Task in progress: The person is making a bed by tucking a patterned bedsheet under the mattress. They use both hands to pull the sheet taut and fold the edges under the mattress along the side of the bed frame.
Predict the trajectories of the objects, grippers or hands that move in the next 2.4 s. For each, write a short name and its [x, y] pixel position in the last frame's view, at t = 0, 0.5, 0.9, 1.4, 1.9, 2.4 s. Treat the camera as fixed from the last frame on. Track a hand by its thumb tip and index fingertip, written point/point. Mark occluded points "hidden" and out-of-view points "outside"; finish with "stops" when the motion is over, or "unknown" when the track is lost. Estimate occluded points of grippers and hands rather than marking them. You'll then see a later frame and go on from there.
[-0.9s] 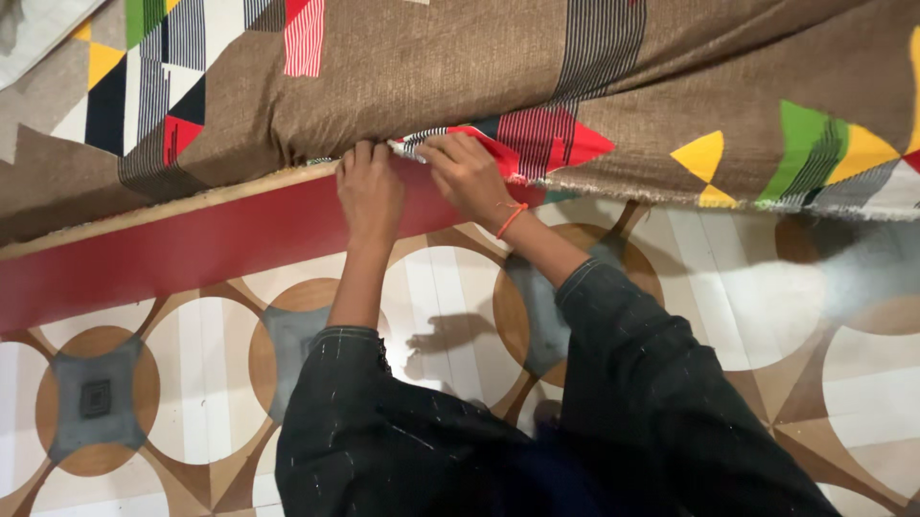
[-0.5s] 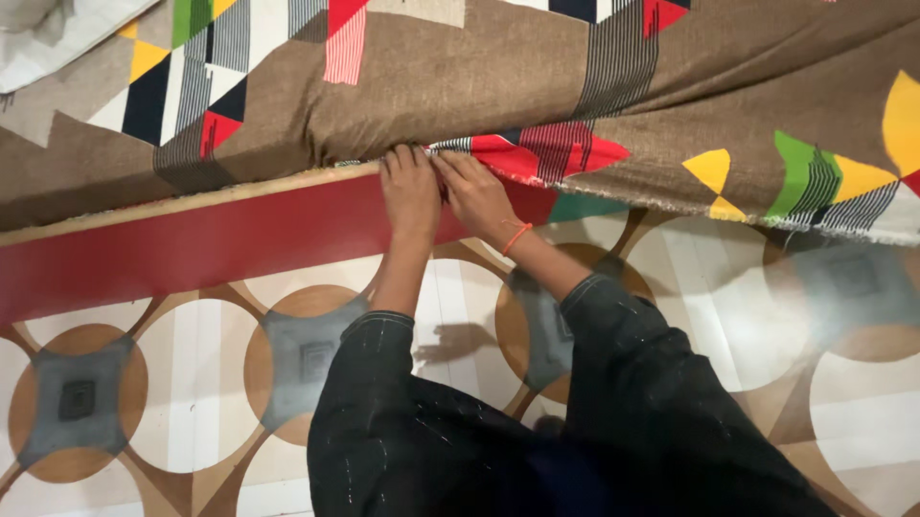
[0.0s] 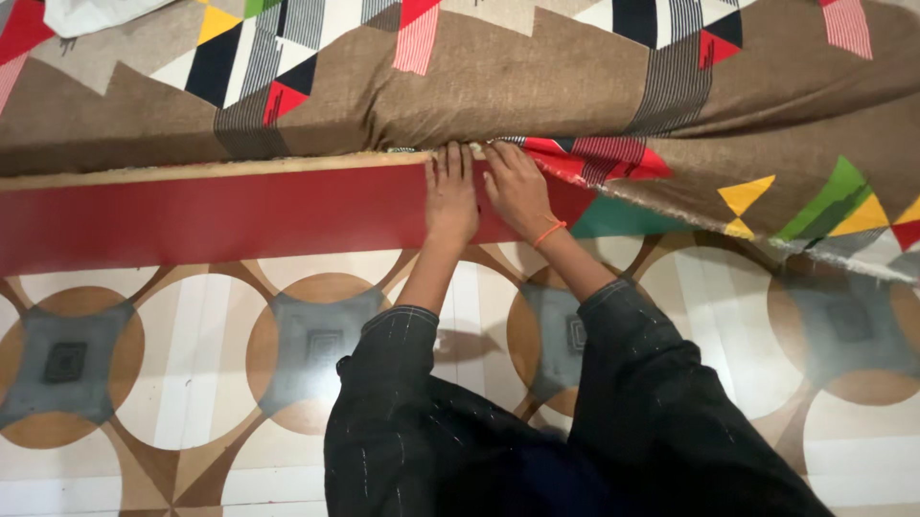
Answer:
left hand: [473, 200]/[461, 146] [455, 168]/[455, 158] [467, 169]/[466, 158] [462, 175]/[463, 159] [471, 166]/[469, 153] [477, 171]/[477, 154]

